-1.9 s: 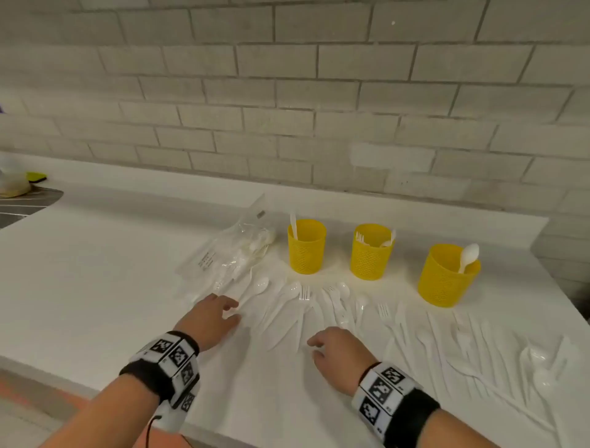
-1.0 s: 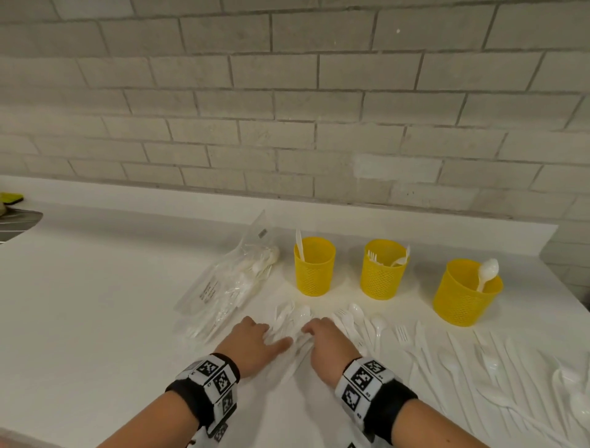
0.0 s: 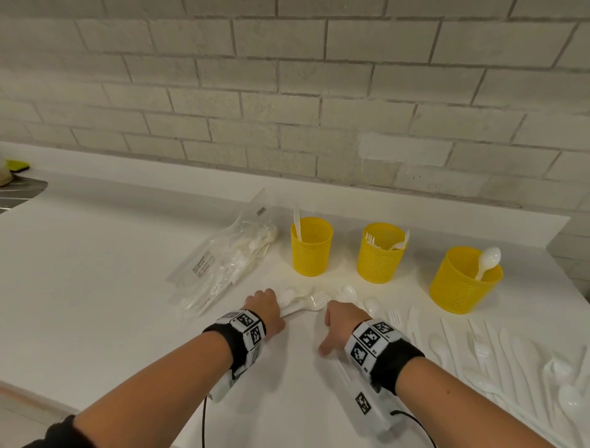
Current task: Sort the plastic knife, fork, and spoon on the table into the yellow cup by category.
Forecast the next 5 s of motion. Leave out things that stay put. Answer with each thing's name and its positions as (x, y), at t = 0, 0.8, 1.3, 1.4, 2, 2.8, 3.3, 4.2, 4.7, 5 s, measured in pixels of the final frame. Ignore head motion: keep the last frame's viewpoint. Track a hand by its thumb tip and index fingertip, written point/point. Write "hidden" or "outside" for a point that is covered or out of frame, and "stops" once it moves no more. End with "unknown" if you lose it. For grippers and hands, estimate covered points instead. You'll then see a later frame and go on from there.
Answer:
first bunch of white plastic cutlery: (302, 302) (309, 246) (322, 243) (318, 239) (322, 235) (317, 227) (308, 217) (344, 214) (340, 223) (345, 223)
white plastic spoon: hidden hidden hidden hidden hidden (330, 211) (324, 205) (368, 202) (385, 197) (442, 172)
pair of white plastic forks: hidden hidden hidden hidden hidden (344, 230) (410, 180) hidden hidden (380, 236)
left hand: (278, 317)/(268, 300) (313, 274)/(310, 278) (326, 271)/(322, 257) (329, 267)/(325, 250) (324, 244)/(337, 252) (315, 235)/(326, 259) (309, 229)/(320, 239) (342, 223)/(354, 238) (341, 235)/(350, 236) (343, 238)/(354, 241)
right hand: (319, 350)/(327, 323) (326, 273)/(335, 259) (318, 246)/(329, 248) (318, 246)/(325, 246) (323, 241)/(334, 237) (327, 232)/(328, 243) (404, 179)/(394, 179) (355, 208)/(364, 210) (354, 197)/(361, 203) (424, 168)/(419, 169)

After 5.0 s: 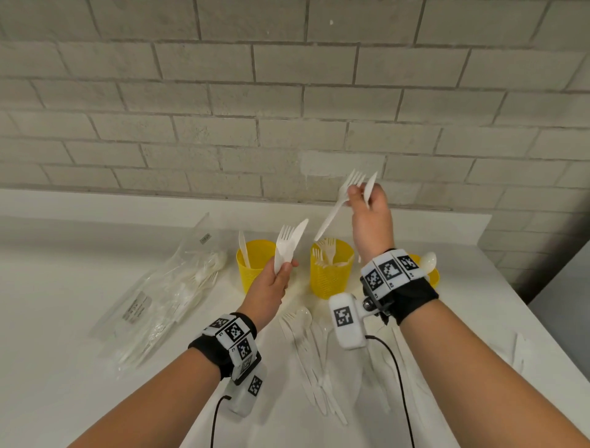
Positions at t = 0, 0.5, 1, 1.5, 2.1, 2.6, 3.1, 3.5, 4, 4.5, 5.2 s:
first bunch of white plastic cutlery: (287, 246) (300, 251) (298, 255) (288, 244) (290, 242) (258, 196) (264, 227) (269, 250) stops
second bunch of white plastic cutlery: (311, 356) (311, 356) (311, 356) (311, 356) (311, 356) (311, 356) (311, 356) (333, 367) (348, 371) (371, 389) (375, 365)
white plastic spoon: (370, 189) (337, 219) (344, 202) (340, 236) (307, 227) (358, 220) (418, 227) (428, 242) (400, 265) stops
left hand: (287, 261)/(298, 263) (300, 263)/(312, 265) (294, 271)/(303, 266) (293, 262)/(294, 267) (292, 258)/(295, 262) (262, 214)/(269, 216) (286, 242)/(281, 219) (322, 342)/(282, 353) (342, 363)/(291, 339) (344, 363)/(311, 354) (334, 376)/(315, 334)
right hand: (354, 186)/(350, 188) (317, 216)/(316, 215) (338, 203)/(336, 201) (340, 240)/(334, 235) (302, 230)/(308, 229) (344, 209)/(335, 209) (404, 214)/(406, 216) (411, 238)/(423, 237) (401, 314)/(399, 305) (364, 376)/(360, 355) (359, 359)/(355, 319)

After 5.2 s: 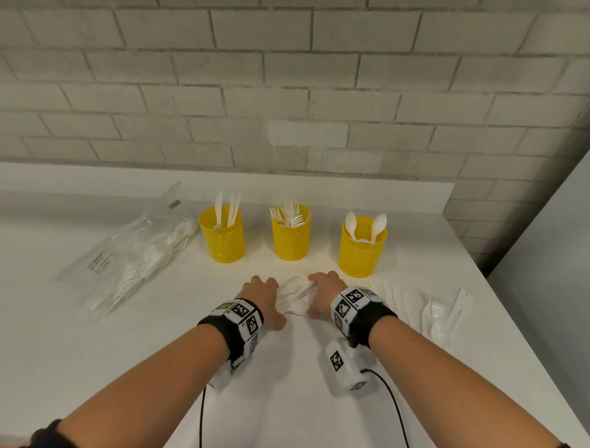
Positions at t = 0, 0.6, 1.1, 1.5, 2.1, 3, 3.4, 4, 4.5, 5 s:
second bunch of white plastic cutlery: (295, 295) (297, 295) (296, 302) (291, 256) (305, 226) (295, 244) (295, 251) (283, 236) (249, 232) (188, 211)
white plastic knives: hidden hidden hidden hidden hidden hidden hidden (310, 216) (279, 232) (239, 183)
left hand: (284, 322)/(272, 288) (276, 311)/(272, 294) (278, 314)/(276, 302) (281, 276)/(274, 267) (317, 255)/(311, 223) (307, 273)/(300, 246) (306, 277)/(302, 263) (301, 244)/(301, 240) (269, 237)/(271, 239) (209, 211)/(210, 220)
right hand: (309, 309)/(311, 276) (305, 300)/(311, 284) (306, 321)/(310, 292) (314, 260)/(329, 228) (288, 209)/(302, 186) (280, 241)/(286, 224) (277, 255)/(285, 243) (301, 215)/(298, 225) (284, 215)/(273, 222) (239, 174)/(234, 177)

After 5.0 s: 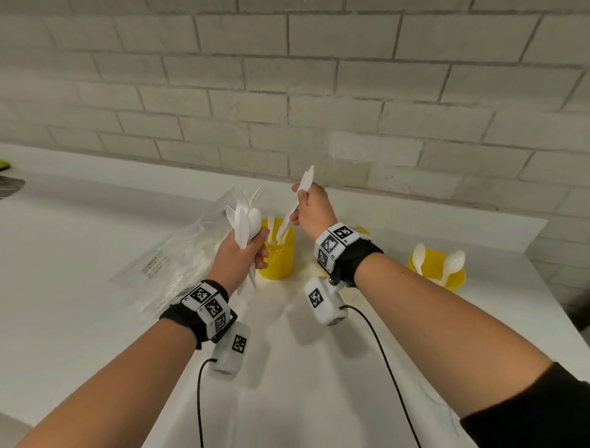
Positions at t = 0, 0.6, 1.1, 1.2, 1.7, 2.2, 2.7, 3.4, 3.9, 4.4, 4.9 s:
second bunch of white plastic cutlery: (245, 226) (270, 229) (288, 227) (295, 227) (280, 226) (243, 220) (253, 221) (243, 219) (243, 213) (241, 211) (259, 215)
few white plastic forks: hidden (303, 201) (326, 207) (323, 215) (331, 204) (300, 195) (280, 212) (274, 201) (284, 196) (299, 180) (285, 200)
left hand: (266, 227)/(265, 236) (289, 227)/(302, 233) (314, 239)/(310, 235) (318, 241)/(312, 231) (298, 228)/(301, 242) (239, 215)/(273, 231) (251, 214)/(280, 249) (246, 210)/(263, 238) (250, 213)/(269, 231) (246, 217)/(252, 210) (268, 220)/(264, 201)
right hand: (300, 189)/(293, 191) (301, 204)/(305, 207) (297, 218)/(313, 207) (295, 229)/(319, 211) (325, 209)/(314, 204) (296, 198)/(292, 188) (262, 225)/(270, 227) (258, 214)/(261, 221) (269, 204)/(271, 213) (294, 188)/(298, 187) (263, 204)/(269, 205)

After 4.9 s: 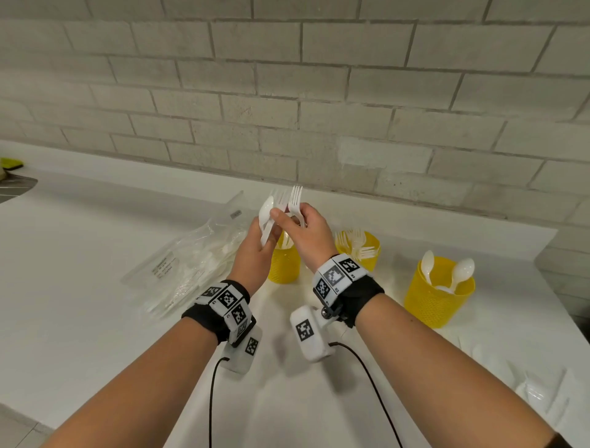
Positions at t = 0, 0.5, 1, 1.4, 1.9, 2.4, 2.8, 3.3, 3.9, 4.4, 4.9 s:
second bunch of white plastic cutlery: (269, 219) (291, 225) (319, 229) (325, 220) (333, 225) (412, 236) (465, 254) (446, 281) stops
third bunch of white plastic cutlery: (525, 383) (525, 383) (525, 383) (525, 383) (525, 383) (525, 383) (525, 383) (568, 440) outside outside (557, 426)
few white plastic forks: (296, 205) (359, 194) (379, 205) (393, 193) (356, 244) stops
left hand: (278, 224)/(275, 205) (300, 248)/(292, 235) (332, 231)/(335, 244) (336, 227)/(338, 225) (342, 235)/(337, 233) (399, 258)/(394, 253) (422, 330)/(413, 330) (452, 408)/(456, 387) (464, 398)/(422, 391) (464, 376)/(426, 355) (477, 388)/(441, 372)
right hand: (274, 208)/(280, 209) (351, 189)/(347, 181) (367, 199)/(358, 207) (387, 186)/(400, 184) (357, 200)/(363, 198) (412, 222)/(421, 213) (461, 247)/(471, 235) (524, 331)/(524, 327) outside (528, 404)/(542, 405) (501, 409)/(483, 402)

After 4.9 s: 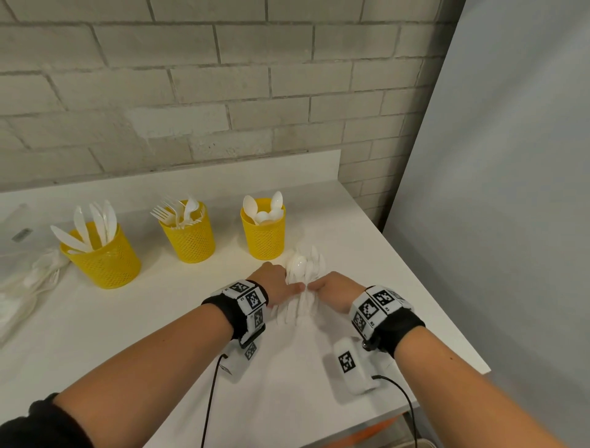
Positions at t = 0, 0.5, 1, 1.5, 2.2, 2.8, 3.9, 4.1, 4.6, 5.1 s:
third bunch of white plastic cutlery: (302, 282) (303, 267) (280, 283) (259, 297) (110, 273) (5, 217) outside outside (38, 198) (45, 195)
left hand: (305, 286)/(284, 288) (305, 296)/(280, 270) (279, 313)/(266, 294) (265, 303)/(257, 289) (223, 257)/(232, 252) (154, 226)/(170, 227) (90, 225)/(89, 226) (114, 225)/(108, 232) (136, 216)/(136, 219) (128, 222)/(124, 217)
right hand: (321, 291)/(315, 293) (328, 280)/(322, 255) (300, 290)/(296, 285) (286, 295)/(298, 279) (220, 217)/(219, 232) (150, 211)/(155, 221) (57, 181)/(70, 184) (99, 164)/(103, 162) (122, 200)/(124, 204) (176, 171)/(182, 170)

